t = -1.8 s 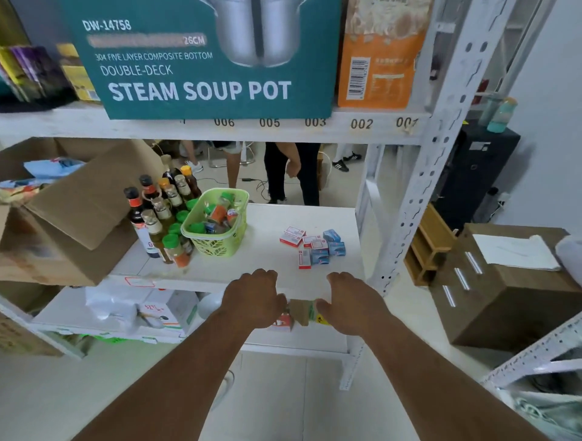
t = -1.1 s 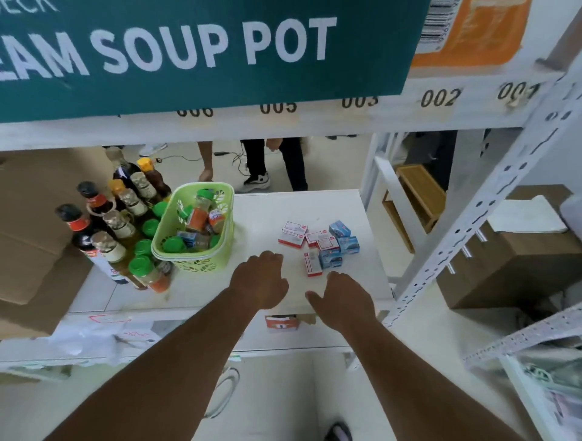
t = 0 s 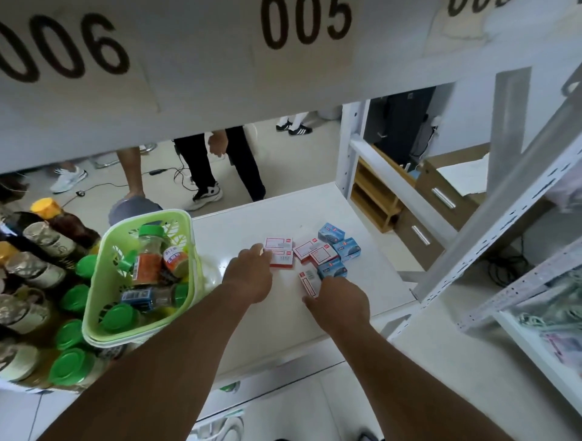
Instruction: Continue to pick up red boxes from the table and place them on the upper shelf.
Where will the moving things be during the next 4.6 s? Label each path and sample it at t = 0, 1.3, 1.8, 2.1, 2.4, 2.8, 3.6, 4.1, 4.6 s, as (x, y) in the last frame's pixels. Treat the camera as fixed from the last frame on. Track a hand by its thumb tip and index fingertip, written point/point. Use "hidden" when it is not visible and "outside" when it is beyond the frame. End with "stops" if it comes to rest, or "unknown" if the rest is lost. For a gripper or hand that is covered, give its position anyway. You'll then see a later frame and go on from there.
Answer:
flat red and white box: (278, 246) (329, 294) outside outside hidden hidden hidden hidden hidden
flat red and white box: (309, 283) (382, 316) outside hidden hidden hidden hidden hidden hidden
left hand: (268, 269)/(268, 249) (319, 302)/(320, 274) outside unknown
right hand: (302, 292)/(322, 290) (393, 335)/(398, 319) outside unknown

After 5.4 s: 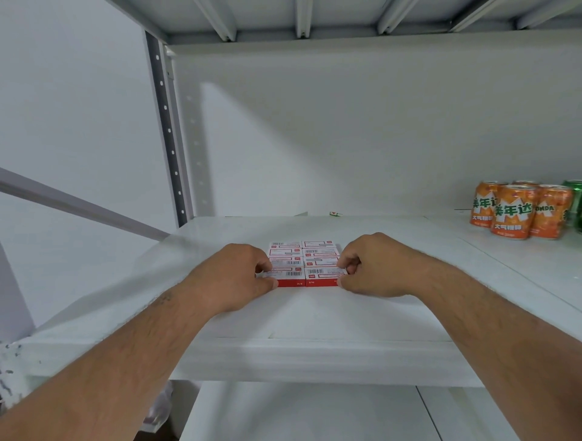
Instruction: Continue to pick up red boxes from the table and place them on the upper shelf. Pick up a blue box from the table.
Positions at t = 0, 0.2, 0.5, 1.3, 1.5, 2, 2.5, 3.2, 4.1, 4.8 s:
left hand: (278, 280)/(271, 272) (277, 279)/(271, 271) (283, 275)/(274, 240) (259, 403)/(217, 337) outside unknown
right hand: (339, 280)/(339, 272) (340, 280)/(339, 270) (332, 278)/(335, 251) (273, 406)/(275, 330) outside/(253, 429) unknown

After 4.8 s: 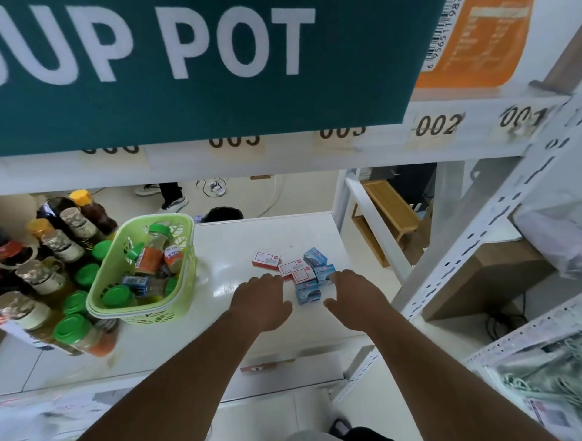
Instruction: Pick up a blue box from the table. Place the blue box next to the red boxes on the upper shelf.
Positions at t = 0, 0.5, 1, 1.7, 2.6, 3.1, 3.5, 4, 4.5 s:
small blue box: (307, 293) (307, 293) (312, 292) (312, 303) (285, 298) (448, 399) hidden hidden hidden
small blue box: (325, 274) (325, 274) (323, 275) (323, 286) (334, 303) outside hidden hidden hidden
left hand: (291, 299)/(281, 278) (284, 291)/(273, 272) (310, 306)/(304, 286) (321, 317)/(302, 290) (279, 310)/(279, 290) (436, 418)/(455, 383) unknown
right hand: (323, 296)/(329, 278) (319, 289)/(321, 272) (333, 289)/(330, 272) (332, 292)/(332, 279) (340, 317)/(348, 303) outside unknown

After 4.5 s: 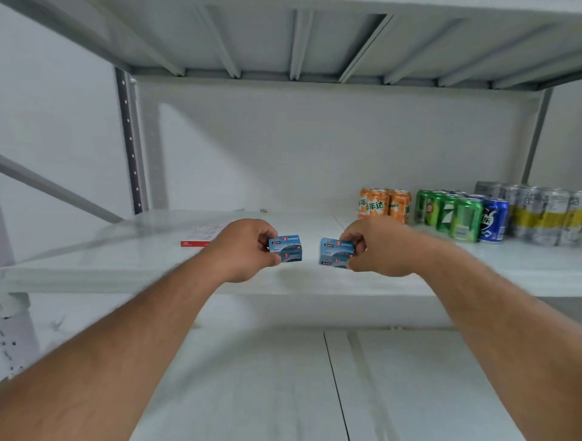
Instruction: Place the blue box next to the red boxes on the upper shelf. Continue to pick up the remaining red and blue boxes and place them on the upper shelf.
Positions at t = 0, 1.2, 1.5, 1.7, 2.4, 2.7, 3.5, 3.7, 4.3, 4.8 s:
small blue box: (286, 248) (296, 229) (298, 231) (299, 232) (295, 234) (295, 234) (295, 234) (295, 234) hidden hidden
small blue box: (336, 253) (319, 231) (319, 232) (319, 233) (318, 233) (318, 233) (318, 233) hidden hidden hidden
left hand: (279, 260)/(279, 243) (292, 234)/(290, 227) (293, 235)/(291, 226) (294, 236)/(292, 230) (290, 229)/(284, 208) (274, 236)/(266, 217) (152, 365)/(113, 325) outside unknown
right hand: (347, 257)/(339, 243) (326, 235)/(323, 228) (326, 236)/(323, 230) (326, 236)/(322, 233) (318, 224)/(317, 208) (287, 239)/(297, 232) (171, 344)/(165, 299) outside unknown

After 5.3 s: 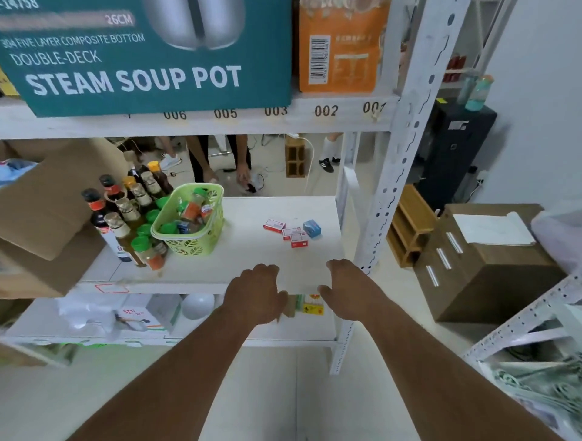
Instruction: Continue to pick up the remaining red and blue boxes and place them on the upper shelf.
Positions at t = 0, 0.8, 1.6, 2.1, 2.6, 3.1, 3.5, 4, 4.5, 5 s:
thick red and white box: (299, 240) (299, 240) (300, 239) (298, 239) (281, 229) (286, 254) (367, 316) outside hidden hidden
small blue box: (312, 228) (312, 228) (311, 227) (311, 227) (307, 226) (319, 268) (415, 361) hidden hidden hidden
left hand: (287, 290)/(277, 271) (285, 247)/(279, 229) (296, 240)/(293, 231) (294, 239)/(291, 229) (276, 231)/(275, 221) (277, 257)/(283, 240) (355, 317)/(368, 299) outside unknown
right hand: (319, 284)/(327, 273) (307, 238)/(319, 228) (307, 231)/(318, 228) (311, 232)/(319, 228) (305, 231)/(314, 227) (316, 277)/(325, 275) (414, 387)/(422, 385) unknown

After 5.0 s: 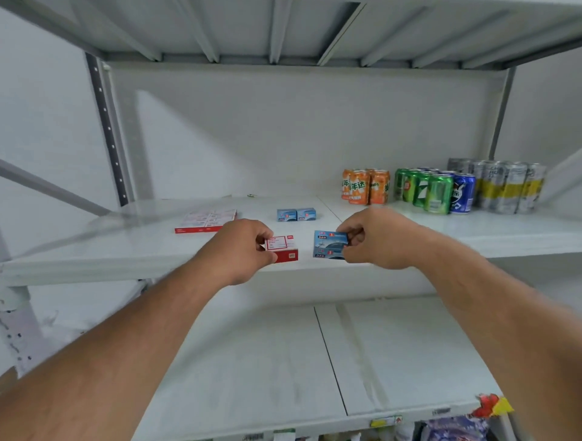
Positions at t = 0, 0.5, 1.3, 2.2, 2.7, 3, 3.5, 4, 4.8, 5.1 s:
thick red and white box: (281, 248) (291, 222) (288, 221) (288, 220) (286, 221) (286, 221) (286, 221) hidden hidden hidden
small blue box: (330, 245) (325, 216) (310, 222) (308, 219) (308, 218) (308, 218) (308, 218) hidden hidden hidden
left hand: (276, 255)/(274, 238) (290, 224)/(288, 216) (286, 221)/(284, 216) (287, 220)/(284, 213) (286, 217)/(276, 203) (265, 222)/(255, 203) (216, 276)/(193, 260) outside unknown
right hand: (344, 250)/(335, 241) (335, 218)/(328, 214) (319, 220)/(314, 217) (312, 218)/(314, 216) (300, 216)/(306, 213) (273, 224)/(279, 214) (230, 271)/(224, 249) outside unknown

